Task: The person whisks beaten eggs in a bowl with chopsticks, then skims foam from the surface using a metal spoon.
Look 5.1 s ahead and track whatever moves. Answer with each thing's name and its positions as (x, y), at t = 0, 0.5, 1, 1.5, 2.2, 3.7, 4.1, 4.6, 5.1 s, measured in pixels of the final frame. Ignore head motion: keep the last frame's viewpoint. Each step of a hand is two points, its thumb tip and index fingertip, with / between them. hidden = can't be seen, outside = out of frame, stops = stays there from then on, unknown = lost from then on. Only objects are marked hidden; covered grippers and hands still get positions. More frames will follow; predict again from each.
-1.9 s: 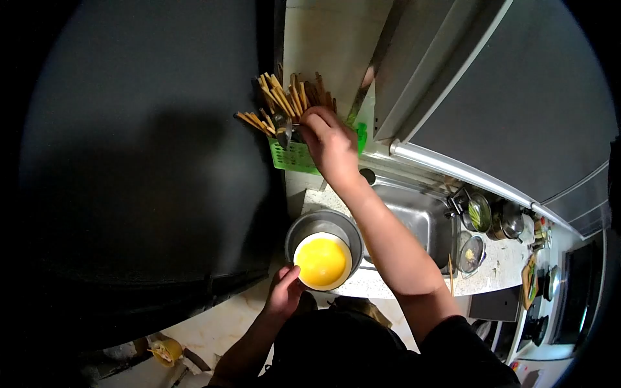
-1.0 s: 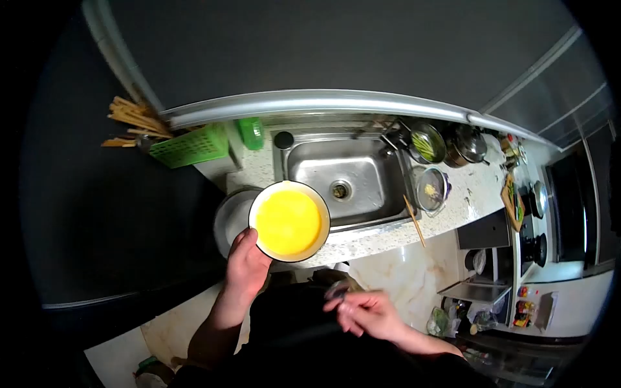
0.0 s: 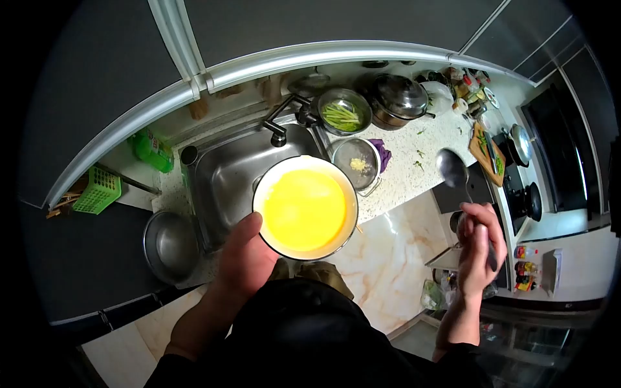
white enamel bowl of beaten eggs: (305, 208) (282, 228) (271, 238) (271, 235) (274, 233) (272, 231) (270, 234) stops
metal spoon: (467, 194) (342, 230) (317, 239) (295, 286) (290, 251) (303, 282) (301, 230) (322, 274) (321, 244)
left hand: (250, 211)/(285, 190) (231, 234)/(263, 214) (217, 245)/(251, 222) (215, 241)/(250, 220) (218, 242)/(254, 219) (217, 238)/(252, 216) (210, 240)/(251, 219) (210, 243)/(248, 219) (208, 245)/(249, 221)
right hand: (469, 225)/(465, 211) (382, 288)/(370, 257) (341, 282)/(334, 266) (325, 319)/(316, 307) (317, 293)/(307, 275) (338, 312)/(330, 298) (329, 274)/(323, 252) (357, 314)/(348, 297) (349, 292)/(346, 266)

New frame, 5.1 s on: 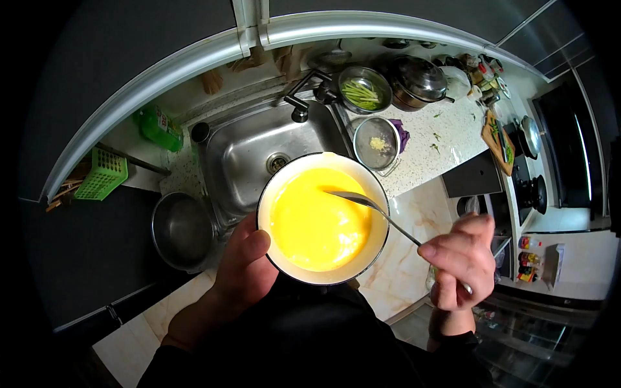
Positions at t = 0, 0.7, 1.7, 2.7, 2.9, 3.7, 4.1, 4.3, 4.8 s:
white enamel bowl of beaten eggs: (323, 218) (322, 219) (325, 223) (323, 231) (321, 230) (286, 225) (271, 221) (281, 220) (293, 227)
metal spoon: (396, 226) (395, 250) (391, 266) (366, 283) (356, 284) (370, 175) (418, 185) (337, 218) (321, 220)
left hand: (258, 232)/(294, 201) (258, 231)/(292, 203) (257, 234)/(295, 202) (268, 247)/(294, 210) (262, 245)/(290, 209) (228, 243)/(261, 206) (212, 243)/(247, 205) (220, 239)/(255, 202) (228, 245)/(266, 207)
right hand: (428, 275)/(421, 248) (449, 276)/(429, 259) (449, 277)/(429, 268) (406, 303)/(402, 290) (392, 306)/(388, 294) (401, 195)/(391, 176) (472, 250)/(450, 229) (376, 273)/(369, 256) (360, 267)/(354, 249)

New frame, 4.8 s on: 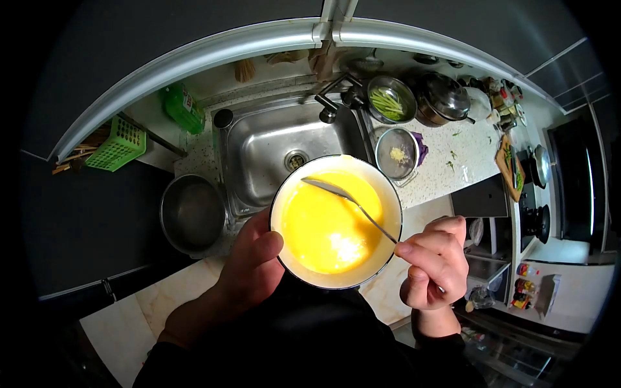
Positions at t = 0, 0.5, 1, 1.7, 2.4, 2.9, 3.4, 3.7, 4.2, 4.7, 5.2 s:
white enamel bowl of beaten eggs: (336, 221) (332, 230) (333, 236) (338, 234) (338, 233) (337, 234) (338, 237) stops
metal spoon: (370, 217) (357, 257) (373, 290) (374, 238) (411, 256) (406, 291) (415, 239) (395, 233) (371, 292) (385, 259) (386, 301)
left hand: (273, 233)/(306, 199) (269, 245)/(302, 210) (267, 248)/(300, 211) (275, 248)/(306, 212) (275, 246)/(306, 210) (273, 245)/(305, 210) (272, 251)/(306, 213) stops
right hand: (401, 264)/(398, 247) (392, 300)/(388, 273) (416, 331)/(409, 310) (412, 277)/(406, 273) (428, 304)/(436, 285) (434, 338)/(438, 318) (434, 300)/(438, 278) (427, 285)/(421, 257) (407, 336)/(402, 314) (421, 311)/(412, 282) (433, 338)/(419, 313)

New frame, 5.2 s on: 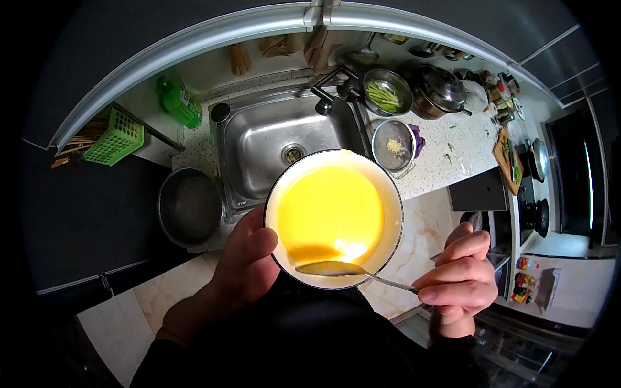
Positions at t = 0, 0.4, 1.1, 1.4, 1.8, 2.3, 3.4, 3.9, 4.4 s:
white enamel bowl of beaten eggs: (334, 219) (333, 220) (332, 221) (329, 217) (325, 207) (308, 196) (331, 214) stops
metal spoon: (382, 280) (401, 271) (381, 282) (371, 279) (366, 257) (444, 136) (368, 208) (357, 250) (375, 266)
right hand: (434, 320)/(418, 293) (459, 301)/(439, 277) (421, 313)/(421, 295) (409, 307)/(411, 292) (427, 257)/(407, 261) (439, 187)/(434, 170) (407, 261)/(400, 235) (402, 302)/(393, 267) (433, 313)/(415, 281)

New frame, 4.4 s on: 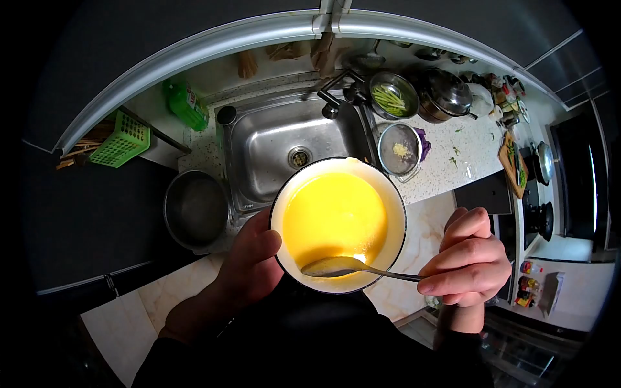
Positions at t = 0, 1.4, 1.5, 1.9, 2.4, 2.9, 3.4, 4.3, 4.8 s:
white enamel bowl of beaten eggs: (338, 225) (320, 205) (317, 210) (318, 213) (325, 212) (314, 197) (278, 208) (245, 212) (238, 218)
metal spoon: (382, 274) (459, 154) (385, 158) (378, 202) (351, 312) (382, 239) (358, 144) (340, 153) (332, 146)
left hand: (271, 234)/(304, 202) (252, 216)/(288, 192) (247, 219)/(283, 196) (252, 227)/(285, 198) (265, 229)/(294, 194) (253, 217)/(287, 188) (220, 217)/(252, 192) (194, 219)/(218, 195) (199, 221)/(218, 211)
right hand: (437, 319)/(420, 288) (465, 174)/(457, 168) (392, 166)/(392, 166) (406, 285)/(410, 238) (319, 296)/(318, 251) (326, 322)/(321, 269) (353, 146)/(354, 140) (329, 123)/(331, 125) (348, 122)/(349, 121)

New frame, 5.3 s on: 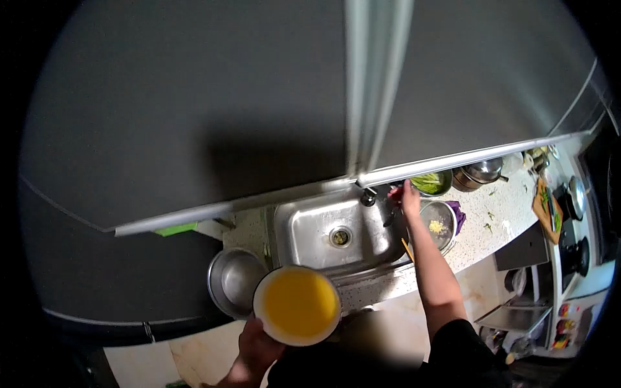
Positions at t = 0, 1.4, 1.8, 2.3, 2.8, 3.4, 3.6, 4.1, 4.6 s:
white enamel bowl of beaten eggs: (297, 306) (332, 348) (348, 350) (354, 342) (348, 334) (345, 340) (352, 345) stops
metal spoon: (392, 213) (426, 255) (461, 346) (414, 361) (483, 315) (478, 323) (422, 351) (415, 349) (386, 348)
left hand: (254, 316)/(278, 292) (274, 359)/(310, 320) (288, 364)/(322, 322) (299, 355)/(330, 318) (291, 344)/(324, 311) (287, 353)/(321, 314) (292, 360)/(326, 315) stops
right hand: (406, 180)/(395, 191) (450, 263)/(445, 256) (504, 370)/(503, 349) outside/(445, 381) (516, 291)/(504, 289) (520, 346)/(501, 333) (455, 387)/(458, 368) (444, 381)/(444, 365) (397, 385)/(404, 376)

